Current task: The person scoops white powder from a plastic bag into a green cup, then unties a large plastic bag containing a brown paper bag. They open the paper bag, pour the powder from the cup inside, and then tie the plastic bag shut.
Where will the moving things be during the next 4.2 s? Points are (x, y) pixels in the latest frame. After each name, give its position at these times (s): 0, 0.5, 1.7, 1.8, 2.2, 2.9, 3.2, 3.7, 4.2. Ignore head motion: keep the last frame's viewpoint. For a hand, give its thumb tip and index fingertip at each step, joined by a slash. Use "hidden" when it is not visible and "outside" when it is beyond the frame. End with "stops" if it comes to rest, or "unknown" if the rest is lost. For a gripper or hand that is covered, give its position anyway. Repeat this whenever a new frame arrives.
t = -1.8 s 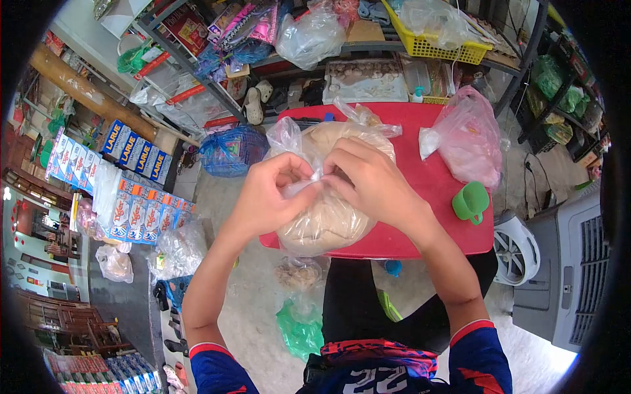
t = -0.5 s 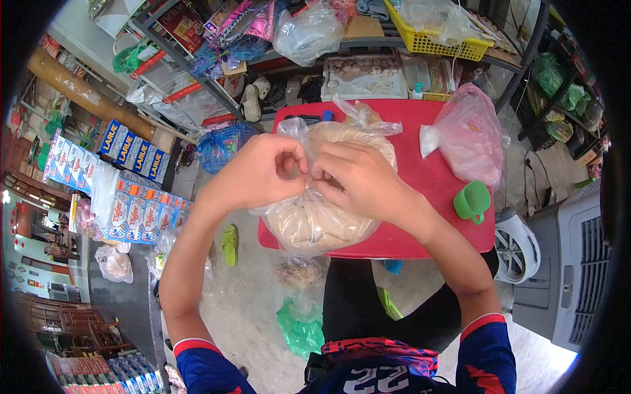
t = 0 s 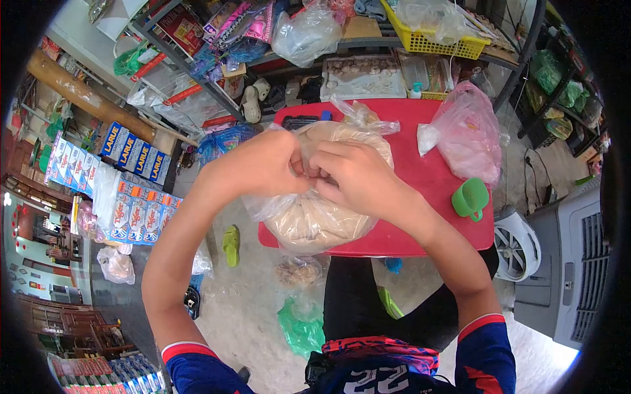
large clear plastic bag: (322, 192) (323, 187) (307, 167) (310, 163) (319, 168) (317, 170) (316, 171) (314, 156) (317, 168)
brown paper bag: (326, 189) (328, 184) (311, 164) (313, 160) (319, 164) (318, 165) (317, 165) (314, 152) (317, 163)
left hand: (299, 187)/(293, 173) (292, 204)/(287, 201) (301, 199)/(296, 187) (298, 210)/(297, 198) (288, 223)/(290, 212) (282, 225)/(289, 218) (279, 227)/(289, 220) (278, 208)/(288, 202) (286, 229)/(292, 221)
right hand: (319, 183)/(322, 173) (322, 181)/(324, 168) (332, 170)/(323, 160) (331, 171)/(325, 164) (337, 183)/(335, 185) (337, 186)/(333, 188) (337, 191)/(332, 189) (333, 181)/(331, 170) (335, 183)/(332, 187)

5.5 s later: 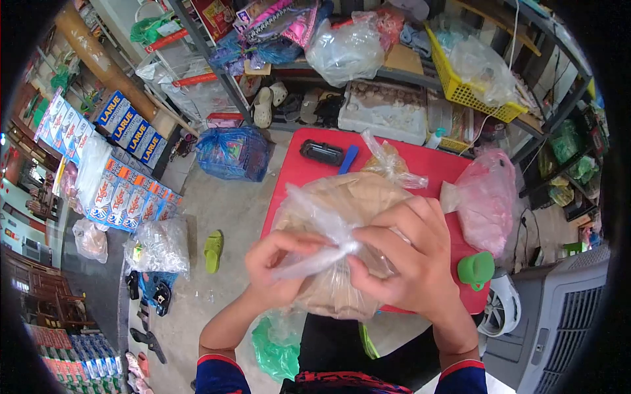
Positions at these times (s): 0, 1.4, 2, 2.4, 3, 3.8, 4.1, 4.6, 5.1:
large clear plastic bag: (343, 244) (363, 268) (371, 273) (366, 273) (368, 275) (372, 284) (367, 283) (371, 288) (373, 270)
brown paper bag: (345, 241) (360, 260) (366, 262) (361, 263) (362, 269) (357, 263) stops
left hand: (321, 265)/(312, 253) (354, 249)/(347, 231) (361, 259)/(346, 240) (345, 247)/(326, 238) (336, 233)/(321, 229) (340, 244)/(319, 230) (319, 233)/(307, 217) (256, 266)/(268, 225) (294, 249)/(317, 213)
right hand: (363, 256)/(365, 238) (366, 242)/(374, 235) (377, 256)/(396, 256) (391, 255)/(391, 244) (369, 243)/(365, 209) (381, 217)/(378, 199) (382, 207)/(386, 197) (393, 179)/(389, 156) (469, 111)/(466, 83)

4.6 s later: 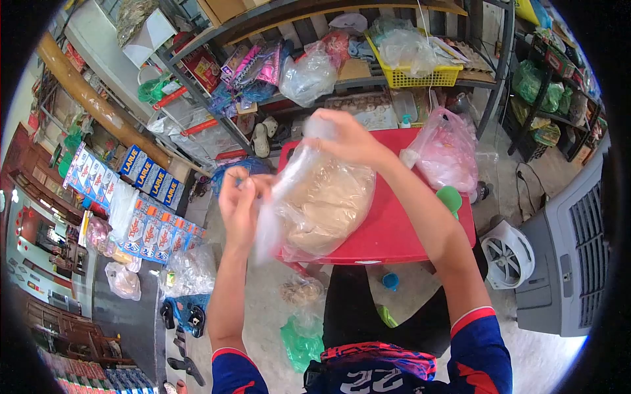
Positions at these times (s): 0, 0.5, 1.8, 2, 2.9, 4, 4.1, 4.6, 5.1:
left hand: (245, 178)/(251, 164) (265, 175)/(274, 157) (223, 155)/(225, 153) (320, 208)/(318, 194) (262, 169)/(275, 176) (298, 251)/(291, 239) (292, 253)/(282, 252) (271, 220)/(273, 225) (268, 191)/(266, 194)
right hand: (310, 133)/(310, 125) (347, 84)/(351, 70) (408, 220)/(405, 203) (339, 189)/(333, 184) (348, 147)/(345, 149) (344, 241)/(351, 227) (351, 236)/(367, 228) (361, 182)/(370, 186) (343, 156)/(352, 153)

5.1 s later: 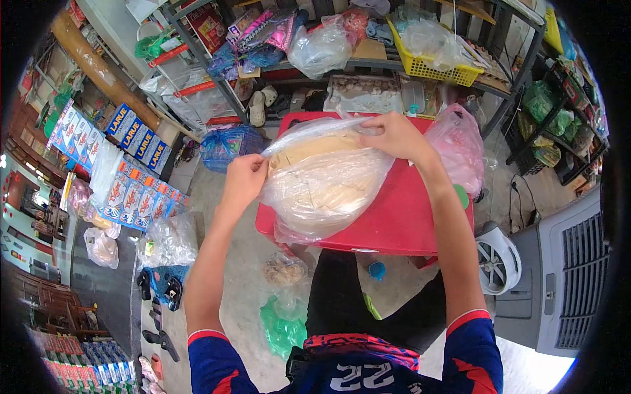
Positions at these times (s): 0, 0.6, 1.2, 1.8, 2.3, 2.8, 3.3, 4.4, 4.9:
brown paper bag: (324, 179) (324, 179) (324, 179) (324, 179) (324, 179) (324, 179) (322, 179) (334, 177) (337, 176)
left hand: (269, 162)/(265, 166) (271, 197)/(267, 178) (287, 214)/(270, 212) (303, 227)/(284, 222) (300, 234)/(294, 236) (281, 221)/(280, 207) (284, 196)/(282, 182) (339, 188)/(339, 163) (369, 219)/(379, 175)
right hand: (360, 135)/(367, 133) (370, 154)/(368, 137) (376, 174)/(386, 143) (390, 183)/(393, 174) (388, 200)/(391, 194) (340, 178)/(347, 149) (306, 170)/(305, 118) (417, 181)/(401, 161) (406, 92)/(396, 135)

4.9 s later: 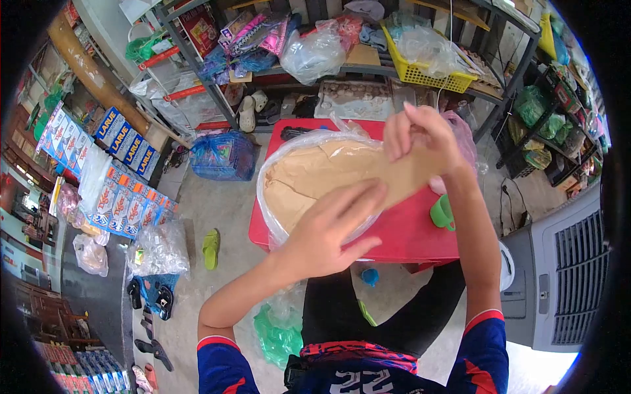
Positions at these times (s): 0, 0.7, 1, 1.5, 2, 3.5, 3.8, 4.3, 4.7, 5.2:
brown paper bag: (335, 187) (351, 191) (350, 190) (348, 193) (348, 193) (351, 192) (369, 189) (365, 191) (348, 194) (347, 193)
green plastic cup: (443, 213) (443, 213) (443, 213) (443, 213) (443, 213) (443, 213) (443, 213) (453, 201) (418, 138) (398, 144)
left hand: (372, 233)/(383, 189) (374, 246)/(400, 218) (374, 247)/(399, 224) (369, 250)/(395, 229) (370, 249)/(395, 228) (383, 251)/(394, 221) (408, 235)/(407, 178) (411, 225)/(413, 189) (404, 233)/(402, 202) (405, 227)/(403, 197)
right hand: (413, 105)/(400, 148) (373, 155)/(375, 145) (379, 160)/(379, 149) (379, 157)/(382, 152) (388, 158)/(400, 157) (469, 182)/(476, 175) (457, 222)/(463, 219) (458, 215)/(456, 220) (434, 153)/(438, 159) (411, 157)/(418, 156)

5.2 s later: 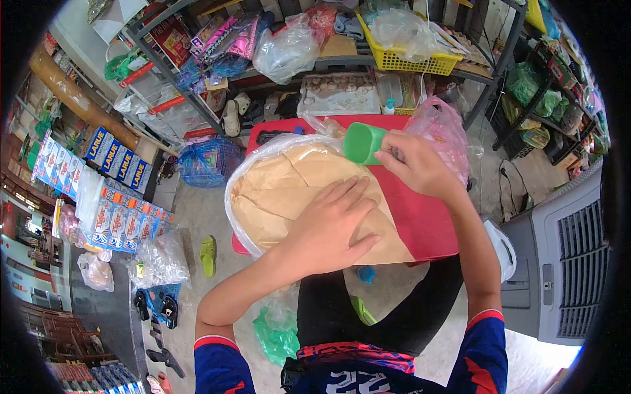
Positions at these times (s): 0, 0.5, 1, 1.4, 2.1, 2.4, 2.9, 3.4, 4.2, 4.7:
brown paper bag: (312, 203) (328, 207) (324, 205) (328, 206) (331, 203) (330, 202) (332, 206) (332, 198) (289, 200) (296, 219)
green plastic cup: (365, 144) (347, 139) (340, 138) (341, 139) (343, 137) (334, 133) (401, 144) (415, 195) (406, 196) (406, 196)
left hand: (375, 237)/(372, 203) (300, 163)/(286, 158) (294, 162)/(285, 173) (296, 145)/(296, 153) (301, 131)/(302, 142) (299, 132)/(299, 143) (293, 148)/(290, 159) (247, 189)/(248, 205) (241, 247)/(229, 245) (245, 274)/(234, 271)
right hand: (381, 157)/(391, 154) (360, 151)/(365, 143) (348, 144)/(350, 135) (353, 140)/(358, 134) (359, 137)/(366, 138) (347, 129)/(357, 129) (417, 152)/(415, 163) (423, 211)/(423, 215) (358, 214)/(361, 151) (370, 260)/(371, 247)

